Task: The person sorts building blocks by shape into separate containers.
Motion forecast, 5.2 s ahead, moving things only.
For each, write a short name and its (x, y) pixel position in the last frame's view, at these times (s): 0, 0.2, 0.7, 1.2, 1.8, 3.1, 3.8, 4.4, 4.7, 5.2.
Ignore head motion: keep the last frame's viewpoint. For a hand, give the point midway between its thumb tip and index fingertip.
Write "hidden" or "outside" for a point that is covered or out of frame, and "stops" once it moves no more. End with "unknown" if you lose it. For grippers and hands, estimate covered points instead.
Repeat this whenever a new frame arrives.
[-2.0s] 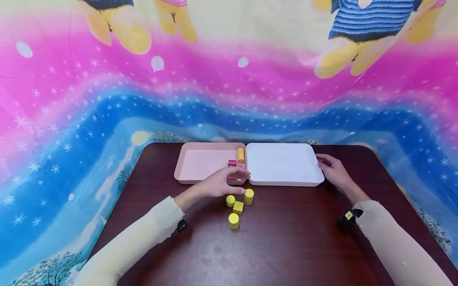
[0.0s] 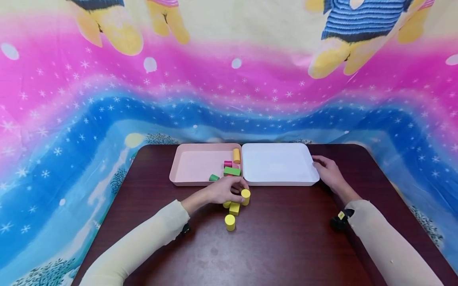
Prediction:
tall yellow cylinder block: (245, 197) (246, 196) (248, 191) (247, 188) (246, 182) (250, 167) (250, 172) stops
left hand: (248, 197) (250, 196) (251, 189) (251, 186) (250, 180) (254, 165) (254, 169) (253, 172) stops

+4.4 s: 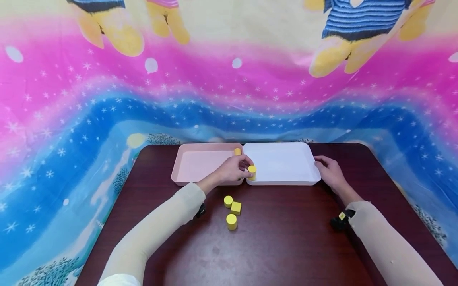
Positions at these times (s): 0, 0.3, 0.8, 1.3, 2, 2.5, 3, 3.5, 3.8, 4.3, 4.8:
left hand: (255, 171) (254, 172) (254, 173) (254, 171) (248, 173) (249, 173) (247, 175) (243, 178) (240, 180) stops

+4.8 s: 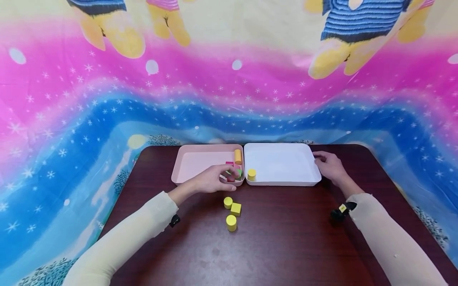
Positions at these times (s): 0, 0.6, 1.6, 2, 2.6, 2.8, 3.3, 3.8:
left hand: (239, 183) (238, 185) (234, 197) (234, 202) (232, 204) (232, 204) (232, 200) (233, 196)

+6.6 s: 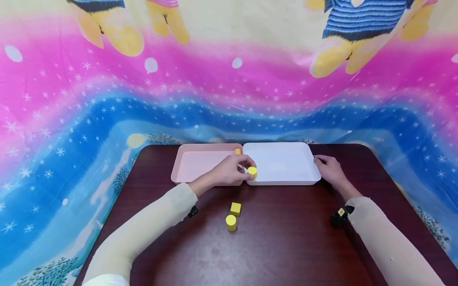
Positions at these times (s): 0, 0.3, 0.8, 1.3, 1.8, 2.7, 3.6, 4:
short yellow cylinder block: (252, 172) (255, 170) (258, 166) (259, 169) (261, 173) (261, 176) stops
left hand: (257, 173) (260, 170) (263, 166) (264, 170) (266, 173) (265, 176) (254, 163) (256, 171)

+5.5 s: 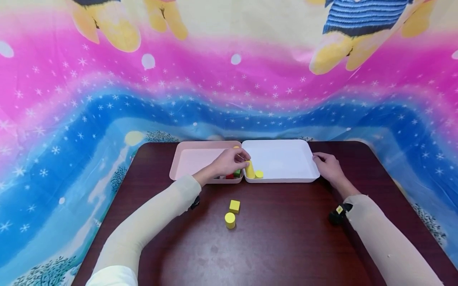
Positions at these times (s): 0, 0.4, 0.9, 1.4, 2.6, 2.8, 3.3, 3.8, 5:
left hand: (252, 162) (253, 163) (254, 163) (254, 163) (249, 168) (250, 175) (246, 185) (244, 191) (239, 204)

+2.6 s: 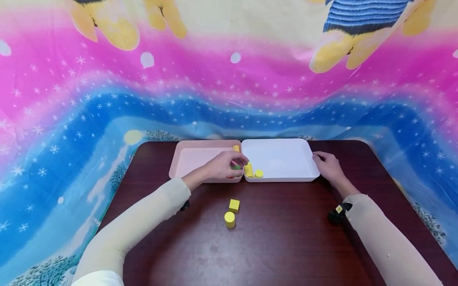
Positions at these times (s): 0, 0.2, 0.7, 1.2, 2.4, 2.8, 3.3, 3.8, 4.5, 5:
yellow cube block: (234, 206) (234, 206) (234, 206) (234, 206) (234, 206) (233, 204) (233, 203) (234, 203) (237, 200) (245, 190)
left hand: (248, 167) (249, 175) (245, 184) (244, 191) (239, 203) (239, 202) (238, 204) (239, 204) (242, 201) (250, 192)

